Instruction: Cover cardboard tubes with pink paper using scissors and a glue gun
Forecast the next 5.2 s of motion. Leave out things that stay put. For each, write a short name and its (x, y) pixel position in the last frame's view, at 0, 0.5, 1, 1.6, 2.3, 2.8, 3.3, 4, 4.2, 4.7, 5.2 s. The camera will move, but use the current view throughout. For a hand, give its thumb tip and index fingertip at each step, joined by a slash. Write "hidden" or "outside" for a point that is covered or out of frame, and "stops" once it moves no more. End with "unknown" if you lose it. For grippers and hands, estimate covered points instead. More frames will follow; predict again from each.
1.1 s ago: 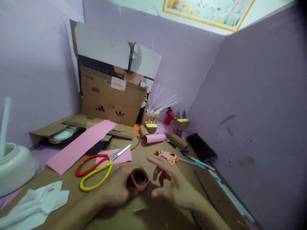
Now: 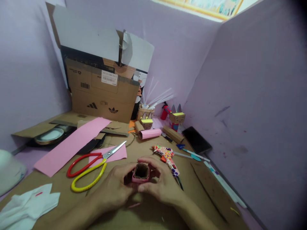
pink-covered cardboard tube: (141, 173) (137, 170) (136, 174) (139, 173) (150, 163) (139, 177) (130, 177) (122, 161) (120, 157) (118, 154) (119, 155)
floral-patterned glue gun: (166, 157) (166, 157) (166, 157) (166, 157) (166, 157) (166, 157) (166, 157) (159, 147) (159, 150) (157, 156) (152, 163)
left hand: (145, 184)/(148, 176) (146, 184)/(146, 165) (144, 185)/(146, 173) (144, 188)/(146, 169) (117, 156)/(117, 153) (140, 192)/(140, 172) (134, 183)/(137, 175) (125, 165)/(123, 158) (121, 161)/(120, 153) (120, 158)/(118, 151) (122, 158)/(120, 152)
right hand: (136, 192)/(137, 162) (134, 188)/(132, 161) (131, 192)/(133, 171) (136, 187)/(136, 169) (149, 169)/(148, 155) (140, 189)/(133, 165) (145, 175)/(147, 146) (160, 157)/(162, 159) (156, 165)/(154, 162) (154, 173)/(149, 166) (150, 178)/(144, 164)

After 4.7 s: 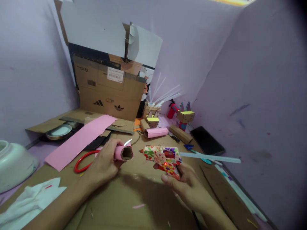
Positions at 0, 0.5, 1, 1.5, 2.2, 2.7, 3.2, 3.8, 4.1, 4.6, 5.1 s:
pink-covered cardboard tube: (123, 153) (124, 153) (124, 155) (125, 155) (131, 161) (137, 170) (136, 161) (132, 159) (132, 159) (132, 159) (137, 163)
floral-patterned glue gun: (164, 158) (158, 164) (156, 166) (157, 167) (171, 147) (171, 145) (166, 150) (164, 155) (163, 157) (165, 159) (171, 146)
left hand: (125, 157)/(123, 149) (127, 157)/(125, 150) (124, 159)/(125, 151) (126, 160)/(126, 152) (136, 170)/(138, 157) (143, 180)/(146, 170) (138, 170)/(142, 156) (138, 165)/(140, 153) (136, 163)/(138, 152) (134, 162)/(137, 154) (142, 169)/(143, 158)
right hand: (160, 175)/(155, 167) (156, 180)/(150, 165) (156, 181)/(151, 175) (156, 180)/(151, 175) (166, 155)/(170, 158) (169, 151)/(167, 154) (169, 164)/(166, 166) (167, 169)/(165, 167) (164, 173)/(165, 170) (167, 173)/(163, 165) (170, 151)/(171, 158)

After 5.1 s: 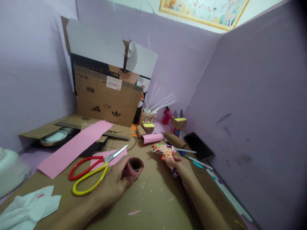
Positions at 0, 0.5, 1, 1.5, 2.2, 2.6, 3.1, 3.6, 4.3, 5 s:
pink-covered cardboard tube: (134, 168) (137, 169) (141, 170) (139, 176) (140, 174) (141, 172) (138, 168) (133, 174) (145, 176) (139, 173)
floral-patterned glue gun: (166, 151) (166, 158) stops
left hand: (138, 173)/(140, 163) (140, 175)/(141, 161) (138, 177)/(141, 164) (136, 180)/(139, 172) (138, 178)/(140, 169) (141, 182)/(148, 166) (146, 180)/(144, 164) (134, 164)/(136, 163) (136, 170)/(134, 170) (128, 175)/(129, 179)
right hand: (165, 156)/(166, 163) (142, 177)/(143, 154) (137, 179)/(134, 166) (137, 182)/(134, 170) (141, 182)/(138, 169) (138, 183)/(144, 169) (139, 175)/(142, 158) (138, 189)/(133, 165) (140, 184)/(141, 167) (144, 188)/(134, 188)

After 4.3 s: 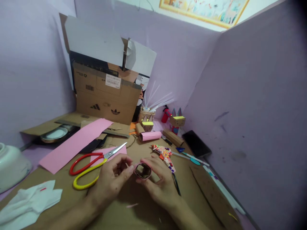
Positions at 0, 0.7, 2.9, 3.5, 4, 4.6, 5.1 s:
pink-covered cardboard tube: (142, 171) (136, 168) (144, 177) (141, 176) (139, 182) (143, 170) (142, 174)
left hand: (134, 165)/(132, 165) (127, 170)/(127, 173) (145, 182)/(140, 189) (133, 175)/(137, 168) (137, 180)/(135, 181) (140, 185)/(144, 168) (134, 188)/(147, 174)
right hand: (138, 179)/(139, 162) (141, 182)/(132, 181) (133, 184)/(135, 177) (139, 180)/(136, 167) (141, 185)/(138, 164) (141, 180)/(143, 163) (133, 186)/(136, 166)

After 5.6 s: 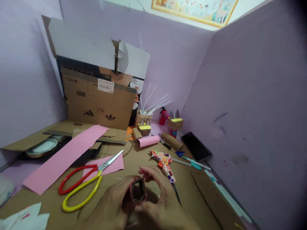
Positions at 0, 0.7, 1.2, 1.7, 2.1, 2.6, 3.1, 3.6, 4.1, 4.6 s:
pink-covered cardboard tube: (138, 191) (139, 189) (139, 186) (137, 182) (137, 186) (138, 192) (139, 197) (139, 197) (140, 192) (139, 188)
left hand: (137, 202)/(146, 182) (140, 207)/(147, 185) (143, 205)/(148, 188) (132, 197)/(140, 184) (128, 198)/(142, 184) (125, 196)/(139, 183) (129, 199)/(139, 199) (131, 200)/(143, 197) (128, 197)/(141, 190) (130, 193)/(141, 183)
right hand: (133, 210)/(139, 170) (136, 192)/(135, 173) (137, 189)/(137, 171) (153, 197)/(151, 180) (144, 195)/(146, 195) (153, 194)/(150, 182) (154, 197)/(150, 199) (155, 201)/(147, 196) (155, 197)/(149, 190) (156, 189)/(150, 177)

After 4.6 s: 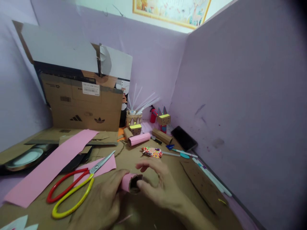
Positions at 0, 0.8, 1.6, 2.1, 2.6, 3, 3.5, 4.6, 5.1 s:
pink-covered cardboard tube: (130, 183) (133, 180) (130, 150) (116, 137) (115, 134) stops
long pink paper strip: (52, 165) (52, 165) (52, 165) (52, 165) (70, 157) (100, 144) (122, 186) (131, 179) (118, 180)
red and yellow scissors: (85, 177) (85, 177) (81, 177) (84, 176) (79, 179) (77, 176) (79, 162) (80, 167) (80, 167)
brown cardboard tube: (128, 134) (128, 134) (128, 134) (128, 134) (128, 134) (128, 134) (128, 134) (121, 123) (93, 149)
left hand: (122, 189)/(132, 178) (137, 191)/(140, 184) (72, 201)/(86, 175) (81, 195)/(91, 175) (89, 186)/(90, 176) (87, 179)/(86, 170) (83, 165)/(83, 163) (122, 124)/(119, 124) (91, 156)/(89, 146)
right hand: (144, 179)/(138, 169) (130, 192)/(129, 169) (120, 146)/(125, 137) (95, 133)/(99, 131) unknown

